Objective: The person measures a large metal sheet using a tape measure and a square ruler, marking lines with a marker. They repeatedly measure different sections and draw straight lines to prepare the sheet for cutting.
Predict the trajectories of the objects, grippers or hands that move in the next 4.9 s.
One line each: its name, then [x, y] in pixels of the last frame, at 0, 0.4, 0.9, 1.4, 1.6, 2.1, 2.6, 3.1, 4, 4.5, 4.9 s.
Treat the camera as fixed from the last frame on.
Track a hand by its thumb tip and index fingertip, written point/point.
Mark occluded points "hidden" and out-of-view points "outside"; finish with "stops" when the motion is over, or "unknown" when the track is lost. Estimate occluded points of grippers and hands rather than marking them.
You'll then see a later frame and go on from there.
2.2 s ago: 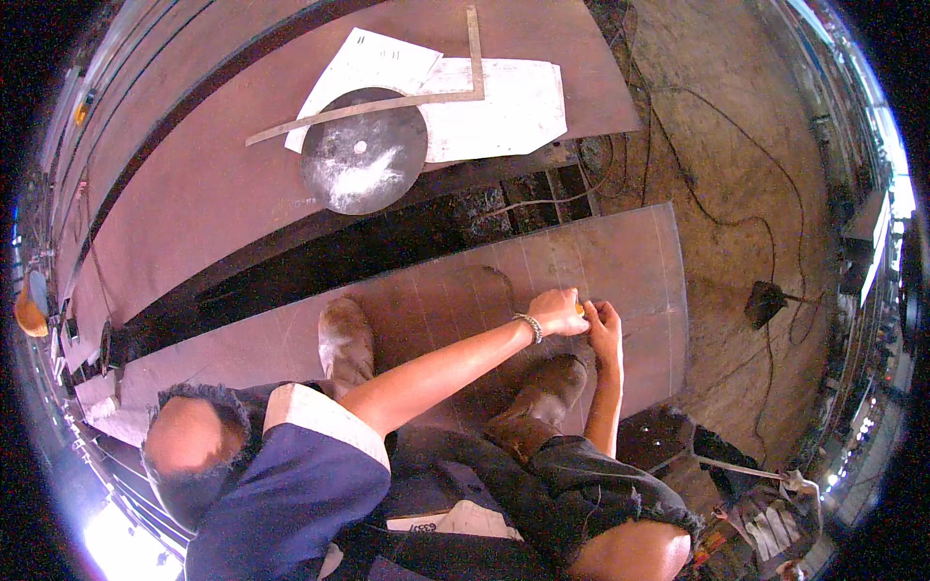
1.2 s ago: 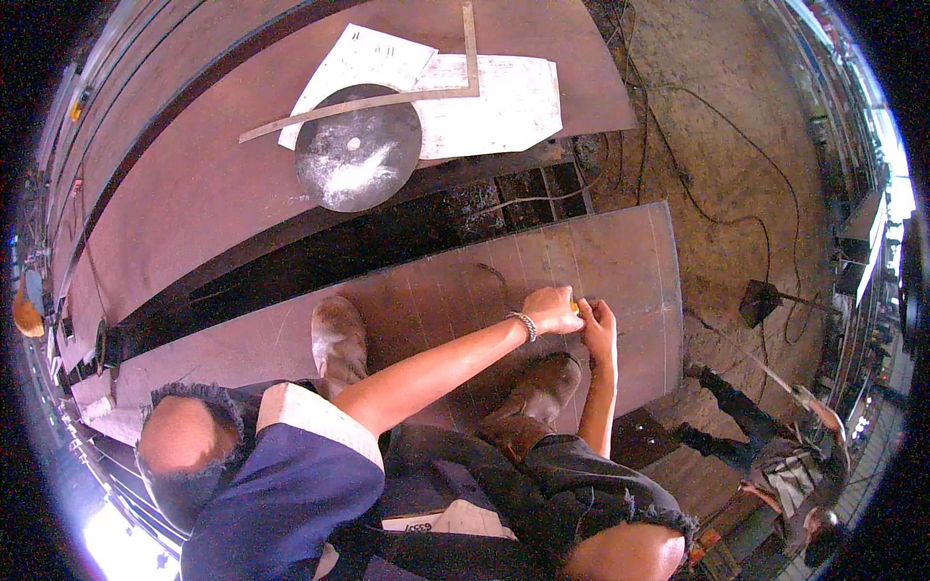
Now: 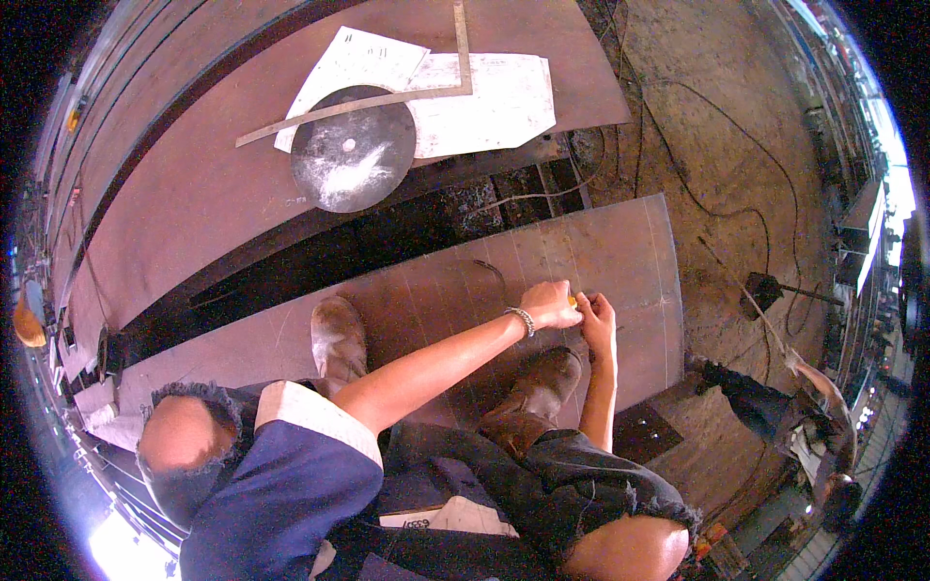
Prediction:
yellow tape measure: [573, 301] [572, 301] [572, 301] [573, 302] [569, 300] [569, 301] [571, 300] [562, 287] [530, 253] [555, 279] [569, 272]
left hand: [578, 317]/[560, 293] [578, 317]/[560, 295] [579, 316]/[561, 295] [580, 318]/[562, 296] [575, 316]/[559, 293] [577, 316]/[561, 292] [577, 316]/[561, 293] [584, 303]/[559, 280] [559, 261]/[541, 236] [564, 307]/[565, 275] [571, 305]/[568, 262]
right hand: [579, 295]/[578, 301] [579, 294]/[578, 300] [579, 294]/[578, 301] [580, 296]/[578, 300] [575, 293]/[574, 299] [578, 295]/[577, 298] [578, 295]/[577, 300] [592, 291]/[588, 302] [569, 290]/[568, 298] [569, 290]/[566, 292] [579, 288]/[574, 283]

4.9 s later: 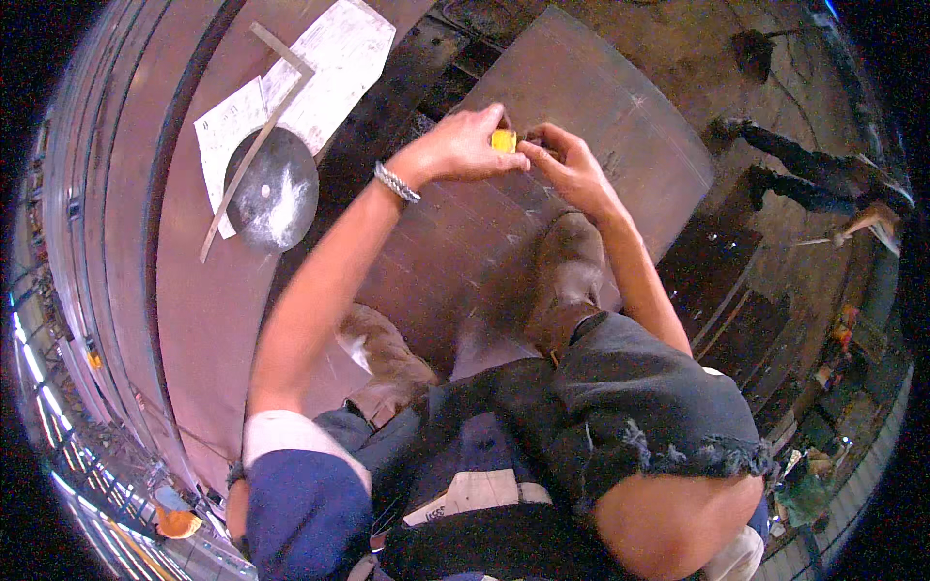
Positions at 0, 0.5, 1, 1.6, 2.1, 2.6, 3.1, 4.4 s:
yellow tape measure: [503, 141] [381, 97] [348, 104] [237, 152] [256, 153] [278, 163] [305, 166] [418, 124]
white chalk marker: hidden hidden hidden [654, 309] [645, 308] [640, 321] [649, 328] hidden
left hand: [526, 169]/[498, 132] [449, 111]/[438, 99] [407, 103]/[397, 102] [265, 126]/[262, 134] [287, 131]/[283, 139] [312, 145]/[301, 156] [349, 153]/[329, 164] [472, 135]/[442, 127]
right hand: [522, 149]/[521, 146] [782, 256]/[773, 244] [748, 335]/[734, 329] [661, 306]/[654, 304] [652, 305]/[644, 303] [648, 316]/[641, 312] [662, 317]/[652, 310] [647, 266]/[642, 275]

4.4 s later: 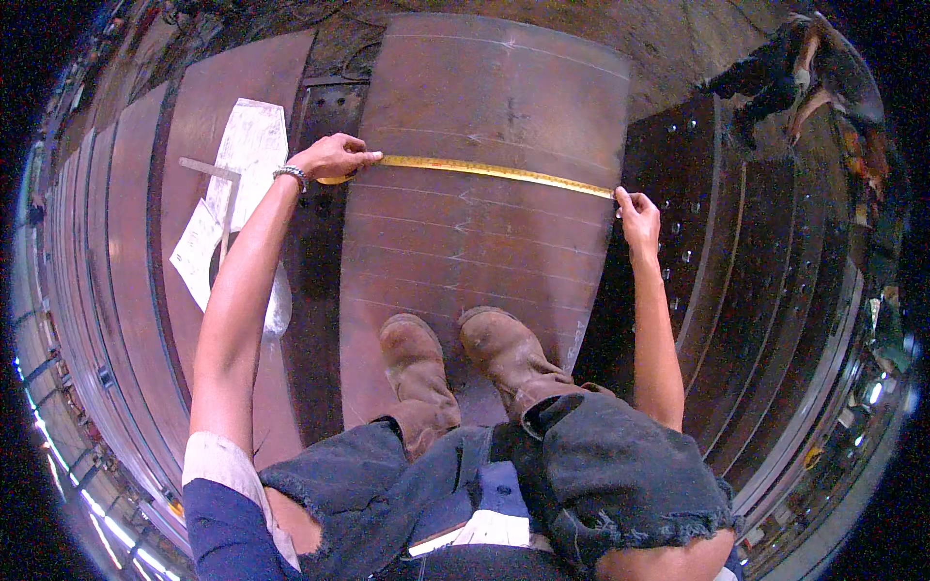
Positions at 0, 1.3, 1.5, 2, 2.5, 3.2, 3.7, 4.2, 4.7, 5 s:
yellow tape measure: [334, 173] [301, 173] [306, 167] [320, 151] [321, 149] stops
left hand: [383, 158]/[360, 166] [343, 155]/[322, 166] [350, 147]/[330, 159] [363, 134]/[344, 143] [363, 133]/[347, 141] [363, 136]/[350, 142] [363, 136]/[352, 138] stops

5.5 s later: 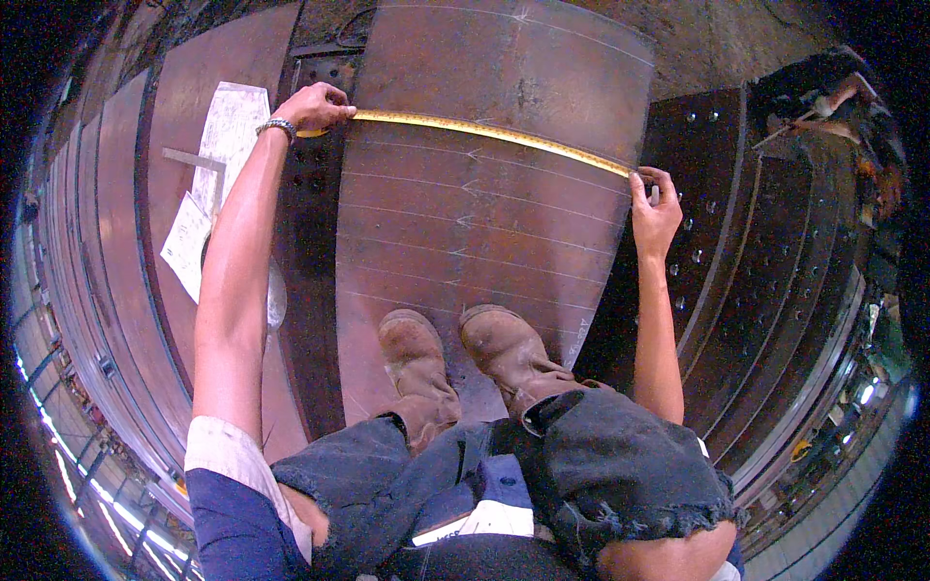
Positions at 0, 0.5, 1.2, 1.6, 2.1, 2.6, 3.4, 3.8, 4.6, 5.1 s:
white chalk marker: [652, 189] hidden hidden hidden hidden hidden hidden hidden [598, 131] [529, 112]
right hand: [636, 174]/[643, 172] [633, 176]/[637, 171] [632, 174]/[635, 169] [633, 175]/[635, 170] [634, 178]/[635, 170] [634, 176]/[635, 170] [636, 175]/[638, 168] [635, 176]/[637, 168] [574, 128]/[577, 130] [521, 108]/[523, 112]

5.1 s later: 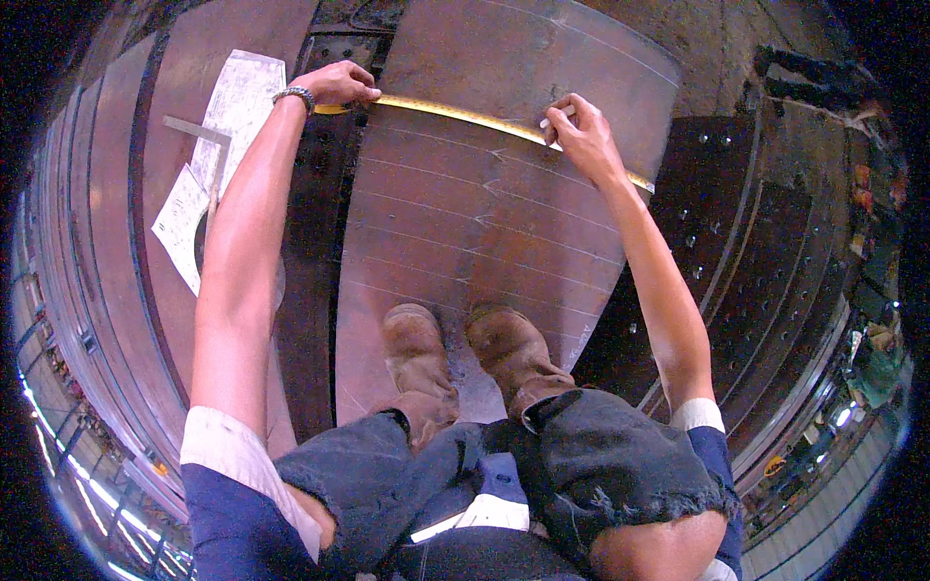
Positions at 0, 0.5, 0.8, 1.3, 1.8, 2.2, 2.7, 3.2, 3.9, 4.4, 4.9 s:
white chalk marker: [557, 116] [547, 120] [546, 121] [545, 122] [545, 121] [545, 121] [543, 122] [563, 90] [544, 121] [547, 109] [606, 109]
right hand: [550, 111]/[550, 115] [538, 116]/[541, 120] [538, 114]/[541, 119] [539, 114]/[541, 120] [539, 115]/[541, 121] [540, 113]/[542, 118] [534, 116]/[541, 119] [553, 87]/[560, 87] [535, 115]/[542, 116] [532, 101]/[542, 98] [600, 100]/[603, 104]

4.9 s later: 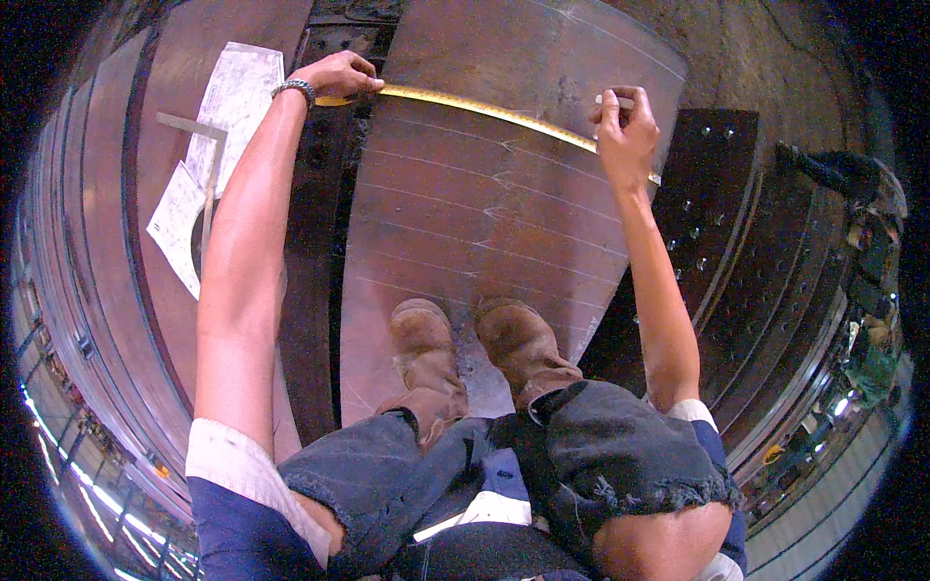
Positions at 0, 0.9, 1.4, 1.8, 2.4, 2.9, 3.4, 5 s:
yellow tape measure: [334, 99] [338, 101] [337, 104] [330, 102] [316, 110] [349, 100] [357, 143] [381, 123]
white chalk marker: [613, 102] [657, 149] [665, 154] [706, 167] [713, 188] [709, 183] [689, 172] hidden
left hand: [384, 86]/[370, 81] [376, 86]/[364, 83] [378, 85]/[365, 81] [371, 51]/[365, 66] [362, 36]/[327, 37] [391, 62]/[339, 47] [402, 82]/[369, 68] [219, 205]/[207, 189]
right hand: [608, 93]/[610, 96] [654, 139]/[652, 142] [662, 144]/[659, 147] [710, 158]/[704, 158] [722, 181]/[714, 180] [715, 175]/[710, 173] [693, 166]/[686, 160] [877, 369]/[885, 335]

